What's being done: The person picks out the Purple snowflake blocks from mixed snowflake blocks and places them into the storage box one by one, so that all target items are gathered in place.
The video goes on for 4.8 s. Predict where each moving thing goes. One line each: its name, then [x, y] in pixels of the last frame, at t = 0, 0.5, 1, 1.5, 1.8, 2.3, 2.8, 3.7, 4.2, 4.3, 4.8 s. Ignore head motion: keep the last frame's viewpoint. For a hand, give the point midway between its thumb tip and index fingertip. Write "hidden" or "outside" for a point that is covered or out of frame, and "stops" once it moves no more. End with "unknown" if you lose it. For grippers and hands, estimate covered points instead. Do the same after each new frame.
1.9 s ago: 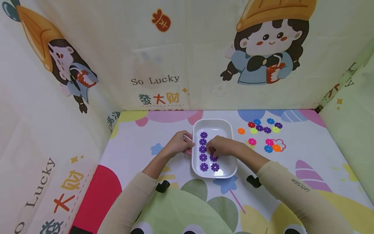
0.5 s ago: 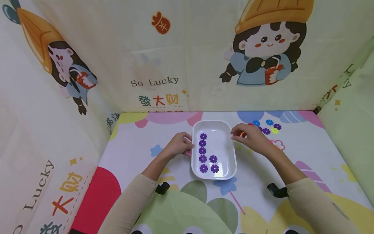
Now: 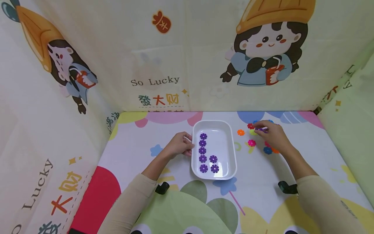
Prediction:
purple snowflake block: [259, 129] [259, 129] [259, 129] [258, 128] [258, 128] [258, 129] [259, 128] [244, 127] [232, 131] [229, 134] [217, 142]
right hand: [256, 130] [261, 129] [259, 129] [259, 129] [260, 129] [260, 130] [260, 129] [244, 127] [232, 132] [229, 134] [215, 143]

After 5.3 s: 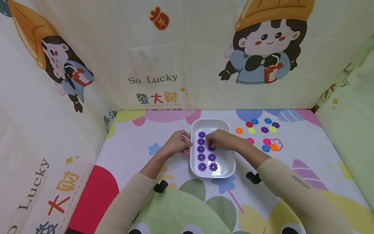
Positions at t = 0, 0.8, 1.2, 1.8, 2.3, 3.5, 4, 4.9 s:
right hand: [209, 148] [209, 150] [209, 150] [209, 150] [210, 146] [253, 128] [262, 128] [265, 130]

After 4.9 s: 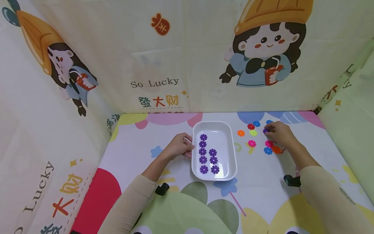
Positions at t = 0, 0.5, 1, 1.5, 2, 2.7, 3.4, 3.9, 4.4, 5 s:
purple snowflake block: [266, 131] [267, 131] [267, 130] [262, 128] [247, 125] [225, 129] [212, 140] [212, 143] stops
right hand: [267, 132] [268, 132] [268, 131] [262, 127] [247, 125] [224, 129] [210, 140] [209, 144] stops

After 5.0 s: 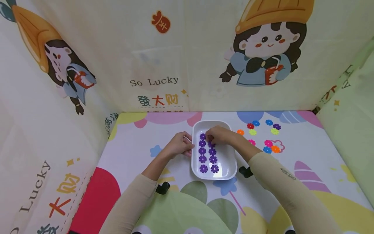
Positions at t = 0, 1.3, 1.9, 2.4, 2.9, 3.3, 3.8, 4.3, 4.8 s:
right hand: [209, 144] [209, 142] [221, 136] [250, 130] [272, 127] [280, 125] stops

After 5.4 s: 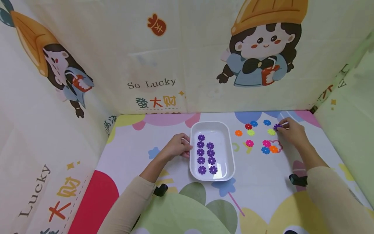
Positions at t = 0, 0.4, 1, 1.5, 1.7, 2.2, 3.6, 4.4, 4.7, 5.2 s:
purple snowflake block: [277, 127] [275, 124] [254, 122] [238, 125] [232, 127] [217, 131] [210, 138] stops
right hand: [282, 126] [278, 123] [257, 122] [240, 125] [234, 126] [217, 131] [207, 137] stops

